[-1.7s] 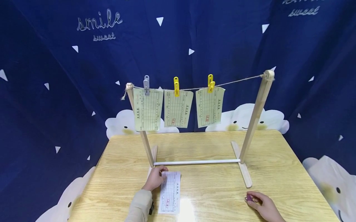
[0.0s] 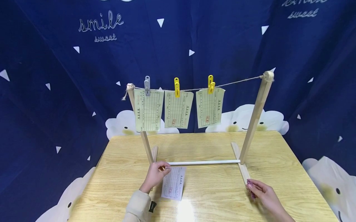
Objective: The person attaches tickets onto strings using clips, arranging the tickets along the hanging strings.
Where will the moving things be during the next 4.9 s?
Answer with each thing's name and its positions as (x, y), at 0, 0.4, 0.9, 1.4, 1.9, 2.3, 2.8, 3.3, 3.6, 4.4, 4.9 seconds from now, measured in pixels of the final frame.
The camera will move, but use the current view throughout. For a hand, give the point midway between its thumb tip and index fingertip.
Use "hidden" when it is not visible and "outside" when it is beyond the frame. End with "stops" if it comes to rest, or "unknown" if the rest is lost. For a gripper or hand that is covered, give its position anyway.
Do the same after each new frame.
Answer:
white paper ticket: (174, 183) (176, 178) (180, 173) (186, 166) (194, 158) (201, 150) (210, 138) (219, 133) (223, 126) (240, 120) (246, 111)
purple clothespin: (251, 189) (250, 185) (249, 180) (252, 167) (254, 145) (254, 126) (254, 110) (256, 94) (258, 86) (260, 71) (257, 68)
left hand: (172, 169) (174, 167) (177, 164) (182, 158) (189, 150) (196, 140) (205, 128) (211, 120) (215, 115) (230, 103) (236, 97)
right hand: (250, 182) (249, 178) (249, 174) (251, 163) (254, 143) (256, 126) (257, 110) (260, 93) (263, 84) (264, 69) (261, 64)

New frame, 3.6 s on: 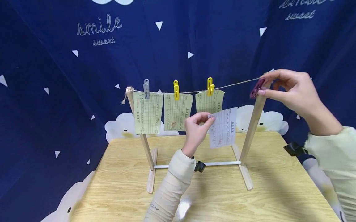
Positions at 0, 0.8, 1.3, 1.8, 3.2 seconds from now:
white paper ticket: (223, 128) (240, 122) (246, 113) (244, 110) (241, 104)
purple clothespin: (257, 88) (259, 73) (256, 70) (251, 73) (242, 80)
left hand: (215, 118) (230, 105) (235, 99) (234, 97) (232, 90)
right hand: (262, 86) (263, 71) (260, 66) (256, 68) (245, 75)

